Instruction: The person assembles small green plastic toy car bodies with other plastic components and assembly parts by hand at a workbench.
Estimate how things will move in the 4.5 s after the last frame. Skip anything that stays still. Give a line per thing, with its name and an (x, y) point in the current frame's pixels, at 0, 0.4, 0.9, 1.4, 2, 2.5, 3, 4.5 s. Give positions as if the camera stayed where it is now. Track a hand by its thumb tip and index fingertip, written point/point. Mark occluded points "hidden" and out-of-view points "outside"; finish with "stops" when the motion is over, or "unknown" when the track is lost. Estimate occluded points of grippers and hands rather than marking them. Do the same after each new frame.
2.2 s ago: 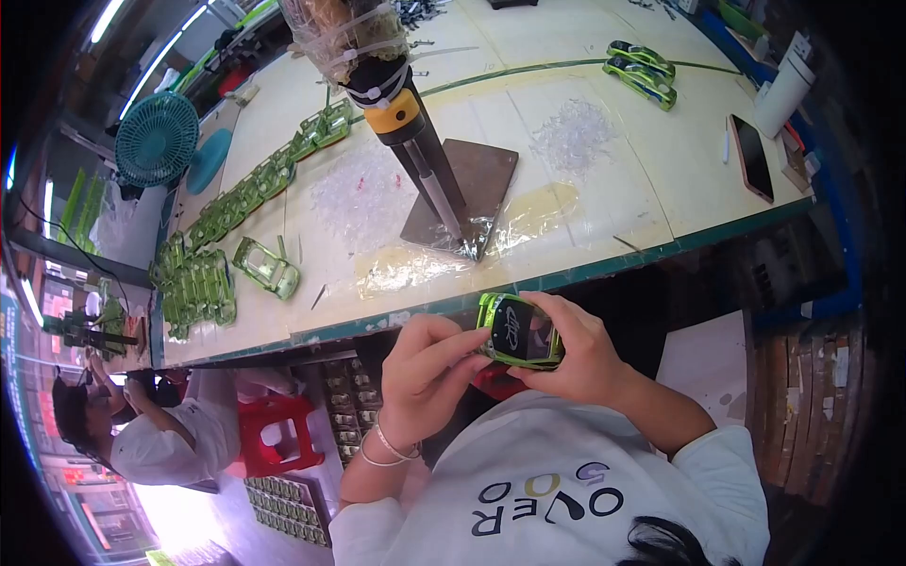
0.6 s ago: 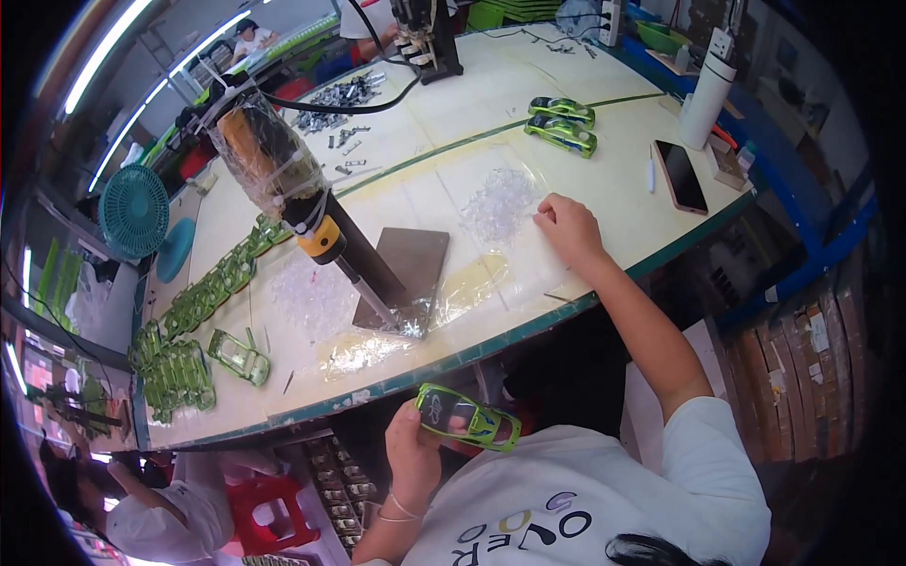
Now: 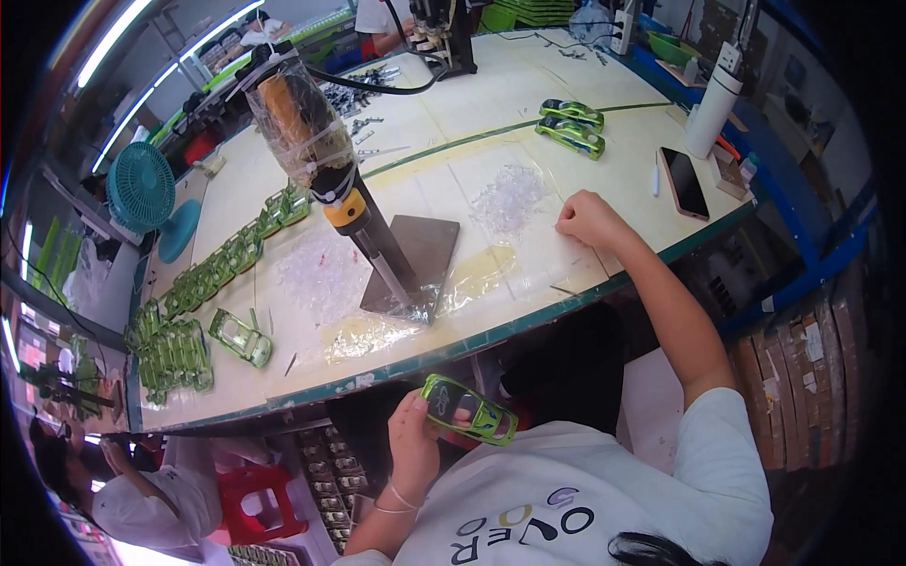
green toy car body: (470, 410) (474, 400) (484, 409) (485, 407) (471, 400) (458, 402) (467, 365) (457, 348)
left hand: (419, 398)/(442, 390) (443, 391)/(464, 380) (463, 402)/(476, 388) (468, 404)/(479, 390) (462, 411)/(466, 389) (465, 431)/(432, 368) (466, 409)/(432, 325) (443, 390)/(410, 299)
right hand: (565, 228)/(569, 232) (529, 319)/(531, 318) (496, 383)/(499, 378) (503, 383)/(503, 378) (487, 405)/(477, 355) (468, 437)/(445, 413) (476, 336)/(451, 311) (469, 310)/(437, 290)

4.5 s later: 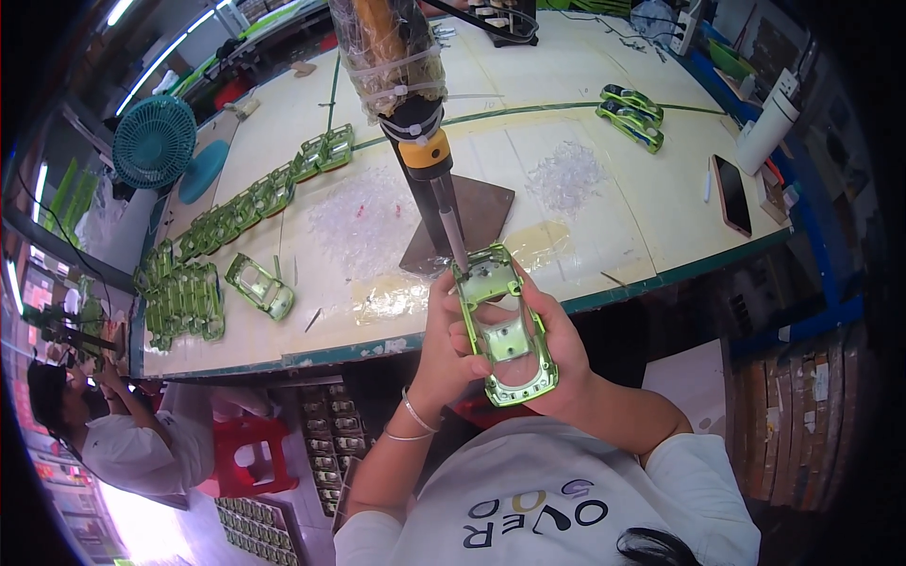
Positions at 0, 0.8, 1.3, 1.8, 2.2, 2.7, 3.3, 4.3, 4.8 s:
green toy car body: (504, 325) (514, 321) (512, 310) (515, 307) (516, 302) (576, 332) (644, 161) (613, 63) (613, 63)
left hand: (493, 372)/(455, 266) (510, 359)/(468, 273) (516, 382)/(442, 291) (522, 395)/(440, 296) (527, 402)/(444, 299) (502, 447)/(501, 406) unknown
right hand: (524, 286)/(488, 261) (543, 280)/(503, 257) (527, 260)/(481, 271) (531, 257)/(478, 276) (530, 254)/(478, 276) (601, 281)/(553, 300) (656, 179)/(654, 150) (637, 135)/(639, 128) (650, 149)/(650, 141)

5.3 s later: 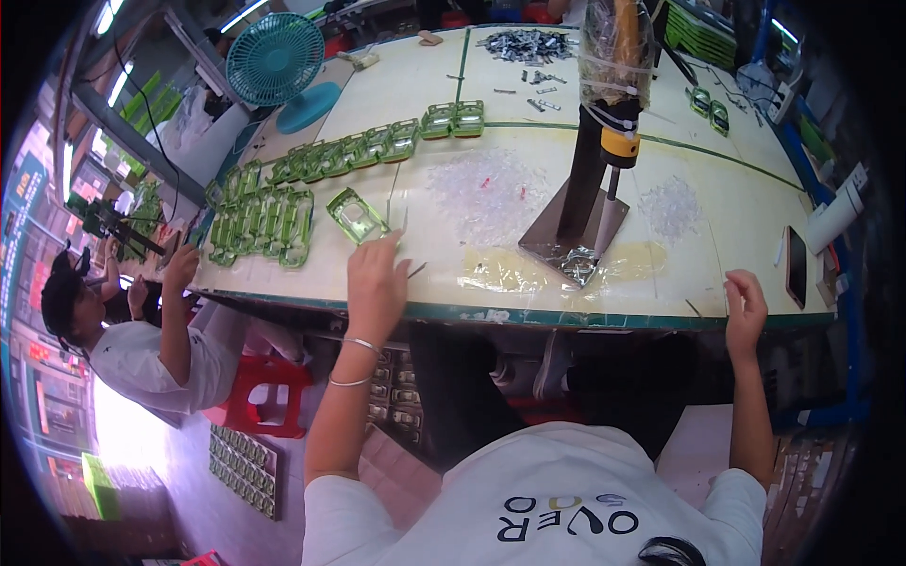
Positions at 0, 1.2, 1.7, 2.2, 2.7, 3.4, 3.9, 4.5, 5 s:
green toy car body: (358, 219) (544, 409) (549, 414) (553, 414) (562, 414) (579, 379) (582, 366) (568, 366) (543, 373)
left hand: (409, 265)/(403, 240) (449, 243)/(443, 244) (428, 247)/(433, 240) (431, 250)/(429, 239) (420, 251)/(415, 251) (523, 351)/(529, 325) (582, 382)/(596, 357) (571, 385)/(593, 356) (548, 365)/(562, 352)
right hand: (731, 285)/(730, 277) (533, 431)/(543, 382) (541, 431)/(548, 386) (543, 431)/(550, 387) (552, 430)/(557, 389) (583, 409)/(596, 349) (596, 387)/(622, 332) (588, 385)/(610, 334) (571, 401)/(593, 343)

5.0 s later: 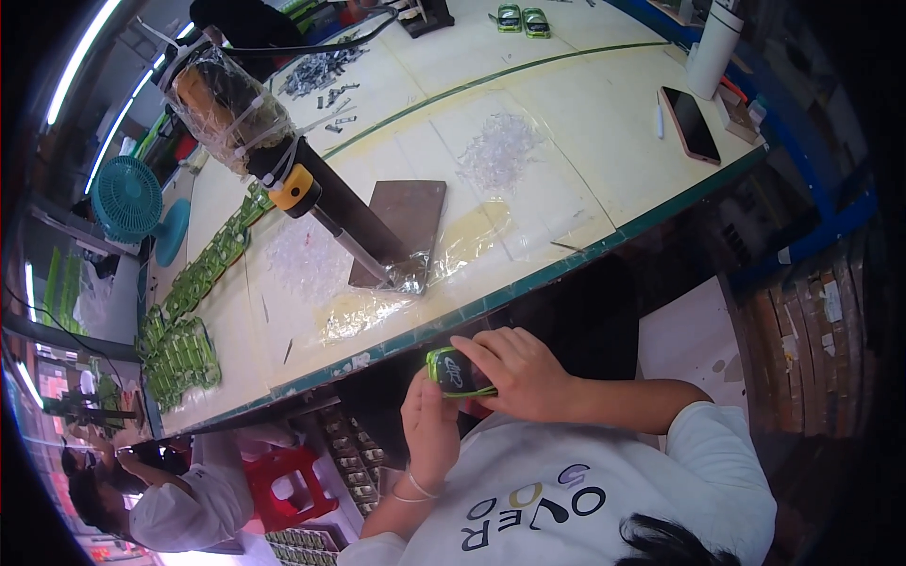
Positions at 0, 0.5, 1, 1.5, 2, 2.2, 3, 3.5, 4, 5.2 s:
green toy car body: (460, 372) (483, 395) (495, 426) (503, 423) (500, 428) (498, 426) (478, 391) (475, 390) (475, 391) (495, 413)
left hand: (427, 382)/(444, 359) (419, 382)/(449, 372) (452, 394)/(480, 393) (467, 385)/(494, 389) (461, 390)/(490, 394) (455, 391)/(487, 391) (457, 378)/(473, 374) (459, 381)/(474, 376) (458, 381)/(471, 375) (471, 402)/(491, 390)
right hand: (481, 397)/(463, 340) (508, 289)/(510, 263) (546, 159)/(553, 159) (552, 144)/(552, 143) (566, 125)/(560, 123) (568, 130)/(560, 128) (498, 354)/(494, 356) (494, 355)/(488, 358) (495, 358)/(489, 356) (508, 382)/(503, 381)

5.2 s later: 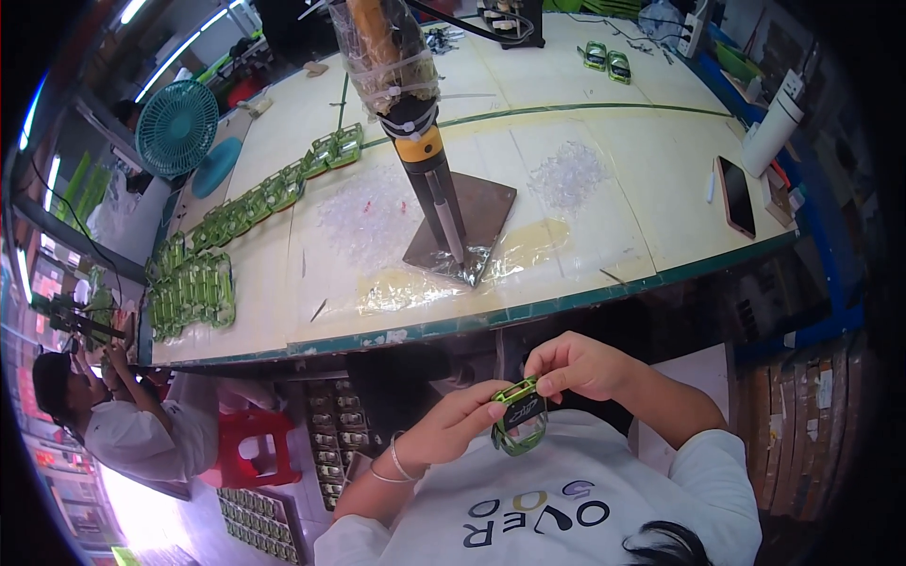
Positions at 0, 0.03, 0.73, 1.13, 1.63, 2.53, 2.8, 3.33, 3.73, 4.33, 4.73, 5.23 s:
green toy car body: (518, 416) (517, 417) (481, 372) (481, 387) (502, 328) (505, 315) (509, 313) (501, 312) (508, 303) (510, 294) (512, 296) (513, 329)
left hand: (501, 400)/(520, 393) (501, 403)/(520, 395) (463, 388)/(472, 350) (485, 420)/(471, 343) (490, 370)/(470, 283) (486, 346)/(471, 265) (499, 341)/(470, 263) (501, 346)/(456, 276) (513, 383)/(447, 289) (518, 390)/(446, 285) (519, 396)/(444, 289) (504, 394)/(455, 310)
right hand: (537, 389)/(531, 388) (538, 392)/(532, 390) (483, 410)/(471, 366) (484, 421)/(465, 387) (517, 296)/(489, 272) (531, 272)/(472, 272) (542, 270)/(478, 277) (527, 278)/(487, 268) (532, 257)/(479, 276) (534, 252)/(481, 268) (530, 258)/(481, 277) (530, 291)/(483, 316)

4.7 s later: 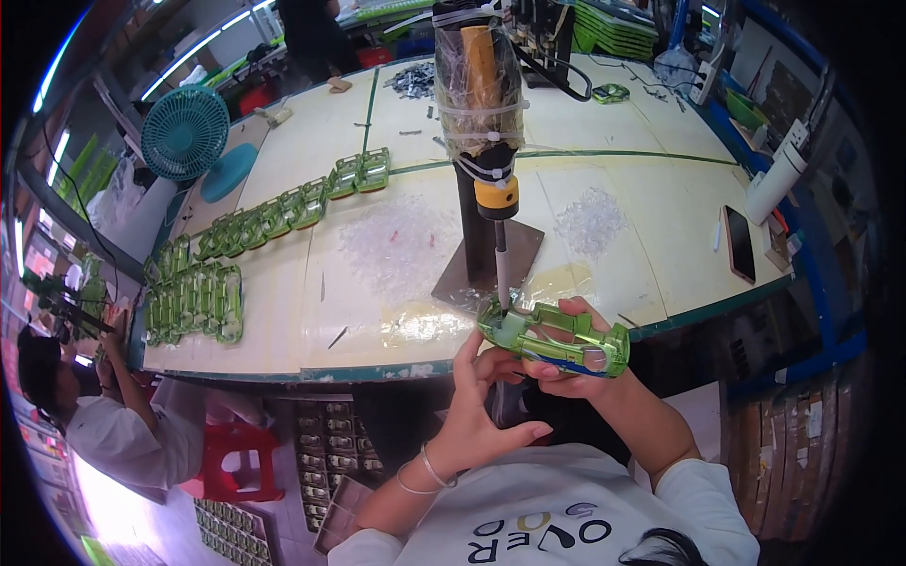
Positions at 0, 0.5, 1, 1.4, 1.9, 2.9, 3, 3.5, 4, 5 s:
green toy car body: (553, 337) (542, 367) (670, 203) (646, 160) (653, 165) stops
green toy car body: (229, 303) (229, 303) (229, 303) (229, 303) (267, 347) (510, 418) (510, 418) (530, 397) (550, 383) (537, 392)
left hand: (547, 430)/(479, 325) (527, 428)/(481, 346) (431, 390)/(413, 357) (261, 325)/(241, 311) (270, 370)/(269, 373) (356, 276)/(353, 276) (356, 285)/(357, 284) (402, 368)/(405, 360) (507, 411)/(507, 383) (495, 415)/(502, 389)
right hand: (560, 300)/(516, 316) (554, 330)/(509, 352) (677, 227)/(679, 195) (661, 182)/(668, 161) (595, 370)/(600, 349) (499, 456)/(506, 397) (499, 455)/(507, 397) (511, 437)/(523, 376) (523, 418)/(540, 354) (526, 427)/(532, 367)

